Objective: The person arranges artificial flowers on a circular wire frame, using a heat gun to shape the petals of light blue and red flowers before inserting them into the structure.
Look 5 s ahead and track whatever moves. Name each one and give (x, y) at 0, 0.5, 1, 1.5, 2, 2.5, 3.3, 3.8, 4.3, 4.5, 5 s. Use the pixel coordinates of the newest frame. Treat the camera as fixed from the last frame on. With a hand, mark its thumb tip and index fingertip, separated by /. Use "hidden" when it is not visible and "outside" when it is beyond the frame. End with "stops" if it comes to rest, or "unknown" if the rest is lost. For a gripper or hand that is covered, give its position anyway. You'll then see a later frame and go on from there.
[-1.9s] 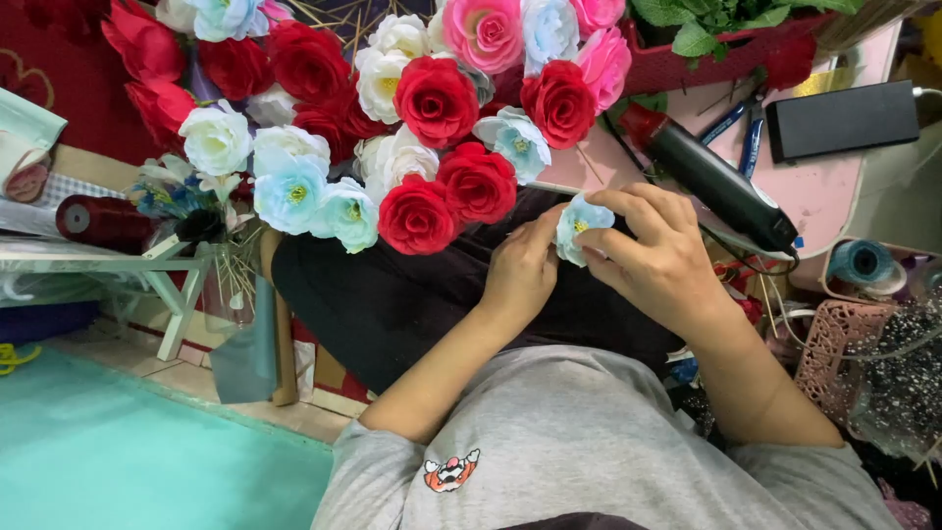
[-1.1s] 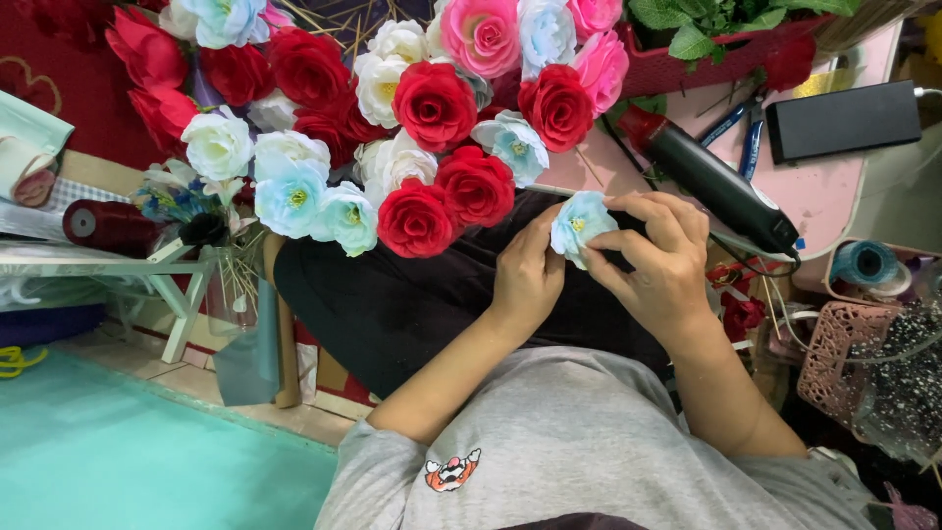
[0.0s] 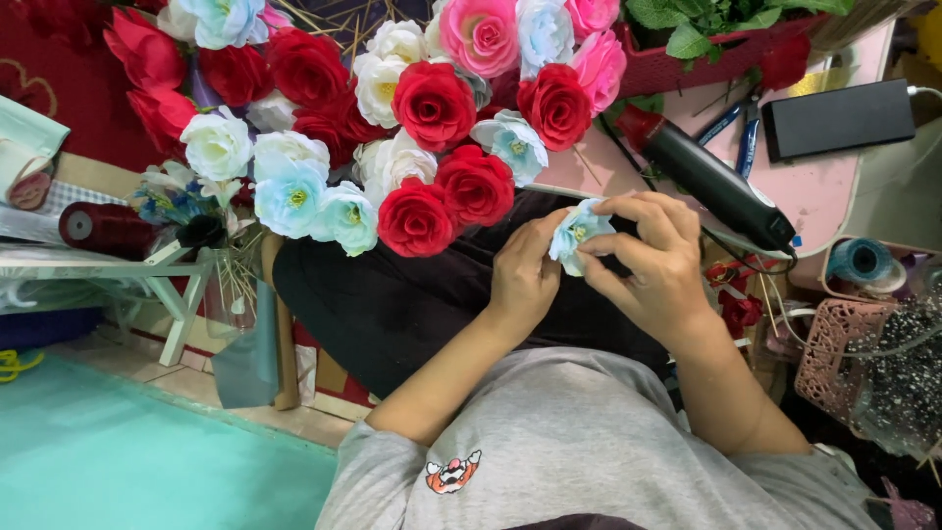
light blue artificial flower: (580, 236) (587, 247) (593, 246) (585, 240) (601, 245) (617, 226) (661, 140) (687, 129) (671, 137) (671, 135) (647, 127)
left hand: (549, 239)/(572, 210) (572, 244)/(584, 214) (567, 234)/(575, 217) (571, 246)/(561, 198) (583, 258)/(588, 215) (588, 236)/(602, 235) (654, 185)/(657, 164) (673, 171)/(670, 146) (639, 183)/(644, 162) (644, 184)/(646, 161) (641, 181)/(646, 149)
right hand: (582, 246)/(585, 248) (593, 224)/(589, 211) (611, 220)/(608, 208) (598, 217)/(596, 204) (614, 219)/(620, 201) (630, 209)/(628, 182) (602, 196)/(663, 84) (634, 154)/(705, 77) (705, 151)/(751, 91) (635, 175)/(685, 165) (647, 149)/(656, 144)

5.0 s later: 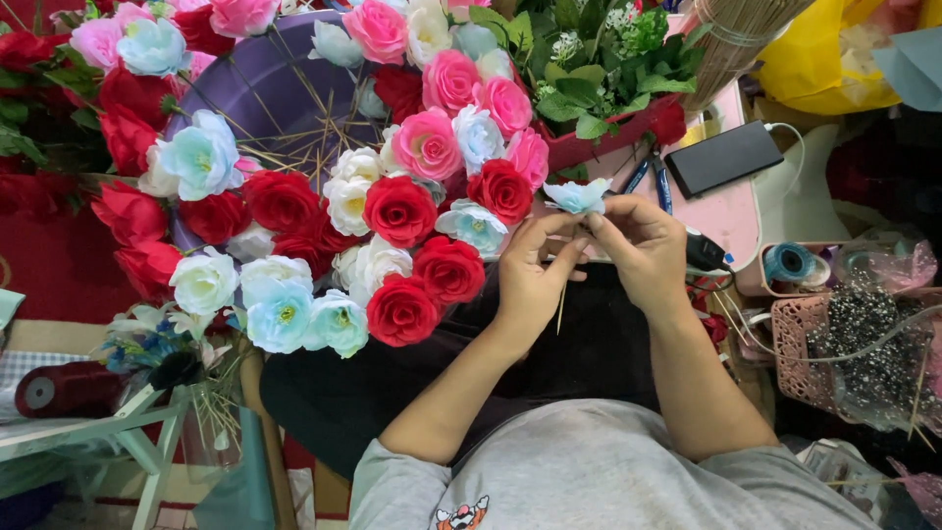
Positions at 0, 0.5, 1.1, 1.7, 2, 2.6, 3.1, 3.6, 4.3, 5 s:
light blue artificial flower: (577, 197) (584, 193) (588, 202) (595, 195) (580, 182) (550, 115) (563, 150) (557, 149) (590, 159) (599, 166)
black and red heat gun: (695, 247) (695, 247) (695, 247) (695, 247) (639, 220) (663, 209) (670, 284) (657, 293) (673, 279) (701, 287)
left hand: (585, 240)/(581, 214) (579, 242)/(569, 200) (574, 241)/(565, 213) (582, 243)/(586, 229) (567, 240)/(578, 218) (547, 189)/(559, 157) (552, 223)/(570, 190) (557, 221)/(564, 188) (582, 235)/(581, 193) (574, 231)/(578, 194)
right hand: (582, 214)/(587, 208) (586, 211)/(589, 208) (592, 212)/(603, 190) (650, 246)/(669, 189) (643, 258)/(656, 205) (641, 320)/(646, 237) (718, 370)/(670, 278) (711, 386)/(689, 285) (709, 362)/(699, 272) (730, 358)/(718, 271)

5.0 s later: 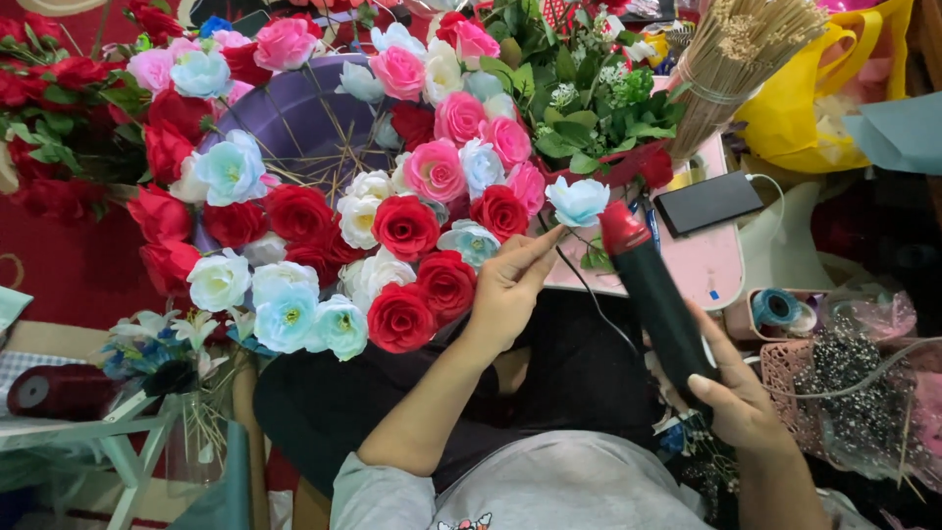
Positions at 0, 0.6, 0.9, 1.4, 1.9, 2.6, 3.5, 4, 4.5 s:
light blue artificial flower: (577, 200) (595, 216) (572, 199) (578, 204) (584, 214) (584, 218) (588, 214) (590, 209) (579, 203)
black and red heat gun: (659, 306) (682, 305) (666, 322) (684, 309) (663, 310) (672, 313) stops
right hand: (692, 379)/(683, 300) (718, 378)/(708, 301) (700, 398)/(694, 321) (713, 388)/(704, 306) (695, 377)/(689, 307) (704, 374)/(694, 305) (701, 374)/(699, 303) (699, 378)/(698, 311) (700, 388)/(702, 316)

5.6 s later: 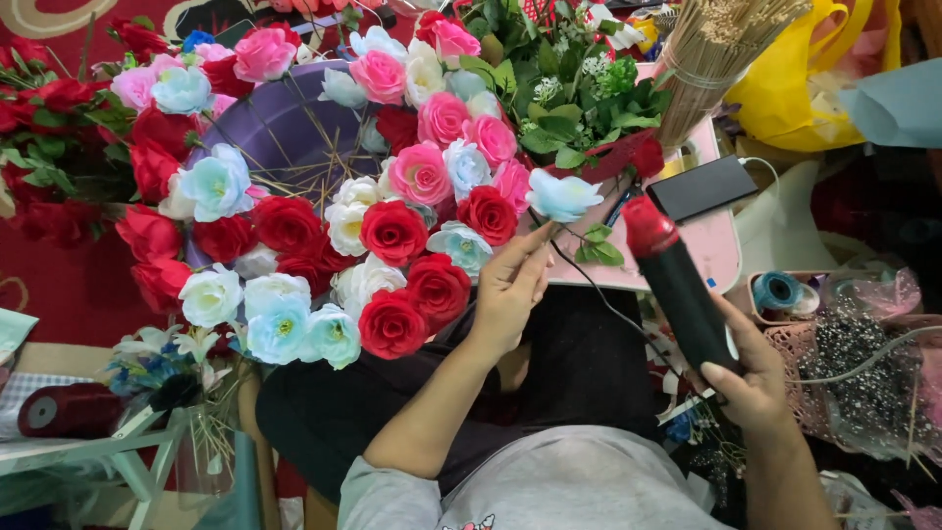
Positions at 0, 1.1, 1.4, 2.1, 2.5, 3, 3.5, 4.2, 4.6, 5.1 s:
light blue artificial flower: (562, 196) (579, 226) (576, 248) (581, 262) (570, 253) (567, 232) (575, 241) (546, 278) (545, 292) (567, 340)
black and red heat gun: (681, 291) (701, 304) (659, 330) (661, 311) (663, 309) (652, 324) (668, 304) (624, 248) (622, 243) (635, 249)
left hand: (542, 252)/(552, 223) (551, 257)/(559, 250) (548, 260)/(556, 252) (555, 260)/(565, 256) (546, 258)/(555, 254) (546, 255)/(555, 247) (551, 264)/(559, 252) (528, 299)/(539, 285) (533, 312)/(535, 281) (548, 333)/(560, 339)
right hand: (704, 367)/(710, 294) (711, 379)/(729, 313) (688, 393)/(692, 333) (690, 379)/(701, 314) (689, 375)/(698, 312) (686, 412)/(686, 323) (689, 403)/(692, 305) (655, 292)/(647, 242) (649, 284)/(651, 222) (580, 335)/(555, 282)

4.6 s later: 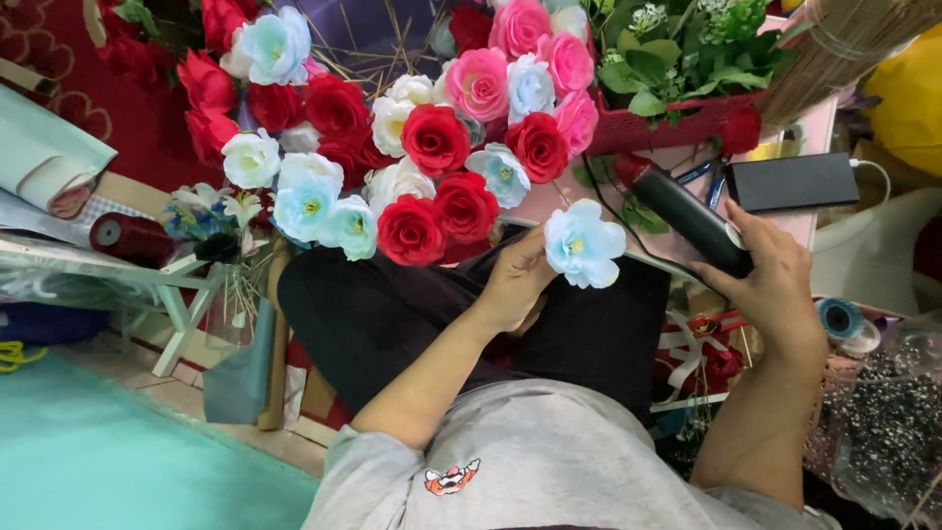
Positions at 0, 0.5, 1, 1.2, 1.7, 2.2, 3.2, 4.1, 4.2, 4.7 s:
light blue artificial flower: (583, 243) (591, 297) (562, 287) (551, 294) (551, 292) (546, 293) (571, 295) (558, 307) (550, 302) (558, 304)
left hand: (564, 259)/(577, 229) (573, 284)/(583, 295) (559, 303)/(552, 260) (542, 290)/(547, 262) (541, 289)/(545, 262) (540, 287)/(544, 261) (560, 294)/(563, 263) (561, 298)/(563, 293) (558, 295)/(564, 293) (558, 296)/(561, 280)
right hand: (698, 268)/(726, 201) (606, 293)/(597, 233) (588, 266)/(586, 256) (569, 278)/(571, 258) (563, 279)/(563, 255) (558, 277)/(553, 265) (589, 273)/(581, 265) (535, 333)/(543, 282) (549, 308)/(543, 290) (517, 330)/(534, 274)

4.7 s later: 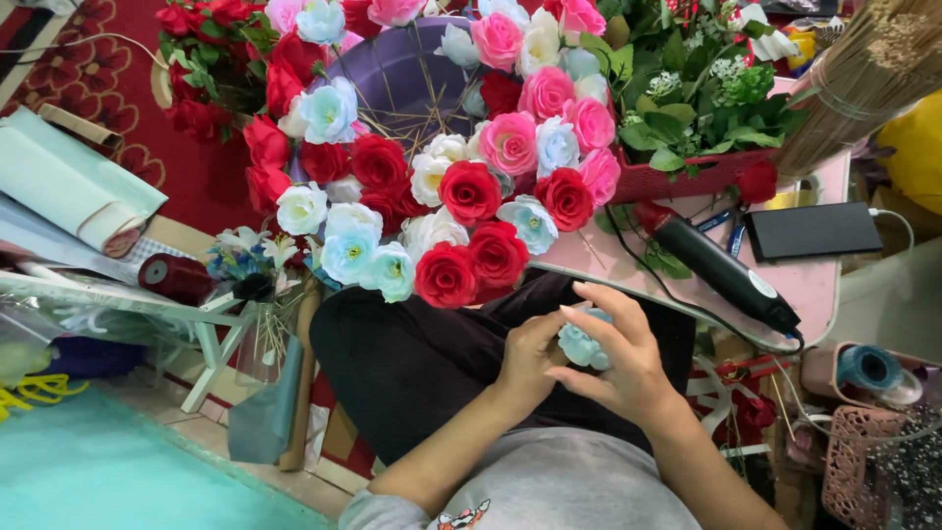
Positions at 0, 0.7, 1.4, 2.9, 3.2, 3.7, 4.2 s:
light blue artificial flower: (584, 339) (584, 333) (581, 315) (585, 322) (584, 326) (585, 330) (591, 353)
left hand: (583, 332)/(586, 316) (576, 320)/(585, 311) (571, 308)/(576, 294) (560, 314)/(565, 291) (571, 320)/(580, 308) (574, 321)/(579, 306) (580, 341)/(588, 329)
right hand: (546, 363)/(563, 309) (585, 332)/(585, 299) (634, 292)/(635, 272) (600, 314)/(600, 314) (597, 317)/(601, 312) (596, 315)/(591, 304) (602, 329)/(590, 323)

